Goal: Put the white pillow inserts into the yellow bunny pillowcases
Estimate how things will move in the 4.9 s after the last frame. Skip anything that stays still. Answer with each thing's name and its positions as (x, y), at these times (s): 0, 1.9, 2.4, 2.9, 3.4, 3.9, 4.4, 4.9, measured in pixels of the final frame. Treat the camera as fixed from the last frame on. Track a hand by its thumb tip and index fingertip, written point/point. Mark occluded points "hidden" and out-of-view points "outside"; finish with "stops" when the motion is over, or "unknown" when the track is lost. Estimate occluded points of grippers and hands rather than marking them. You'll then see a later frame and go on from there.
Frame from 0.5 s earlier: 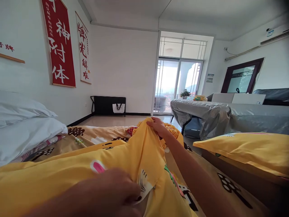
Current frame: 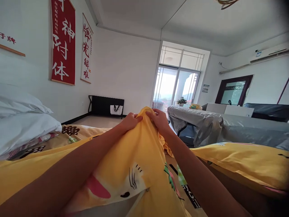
yellow bunny pillowcase: (113, 169) (89, 169) (82, 149) (81, 149) (102, 158) (100, 161) (102, 164) (105, 161)
white pillow insert: (108, 209) outside (66, 193) (57, 189) (58, 209) hidden hidden hidden
right hand: (146, 113)/(148, 114) (153, 112)/(152, 114) (165, 97)/(166, 103) (164, 93)/(162, 101) (147, 93)/(156, 103) (155, 140)/(154, 140) (151, 139)/(152, 145) (160, 139)/(155, 140)

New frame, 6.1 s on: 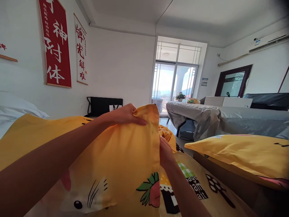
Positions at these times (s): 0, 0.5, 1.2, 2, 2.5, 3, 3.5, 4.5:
yellow bunny pillowcase: (86, 166) (90, 167) (94, 167) (92, 169) stops
left hand: (147, 124)/(140, 125) (151, 129)/(142, 131) (148, 140)/(147, 138) (153, 137)/(153, 133) (152, 141)/(147, 139) (156, 129)/(147, 130) (154, 126)/(147, 126) (154, 122)/(147, 123)
right hand: (151, 138)/(147, 140) (149, 145)/(144, 139) (157, 144)/(162, 157) (142, 155)/(141, 149) (143, 157)/(140, 146) (148, 145)/(144, 137) (151, 139)/(147, 132) (147, 141)/(144, 134)

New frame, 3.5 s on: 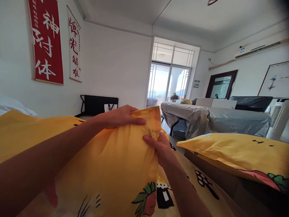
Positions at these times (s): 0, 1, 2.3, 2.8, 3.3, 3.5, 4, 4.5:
yellow bunny pillowcase: (84, 169) (85, 168) (82, 166) (86, 159) (86, 161) (85, 160) (85, 160) (84, 163)
left hand: (147, 125)/(140, 124) (147, 121)/(141, 122) (145, 115)/(140, 117) (138, 114)/(136, 114) (141, 111)/(136, 112) (138, 111)/(135, 112) (138, 113)/(133, 112) (139, 111)/(136, 111)
right hand: (145, 137)/(140, 131) (141, 139)/(138, 132) (135, 161)/(135, 158) (146, 152)/(145, 163) (137, 140)/(140, 153) (144, 138)/(145, 150) (147, 143)/(147, 153) (155, 142)/(147, 152)

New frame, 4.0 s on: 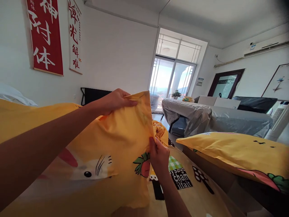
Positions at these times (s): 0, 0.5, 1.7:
right hand: (149, 138)/(148, 147) (157, 137)/(149, 147) (153, 143)/(141, 146)

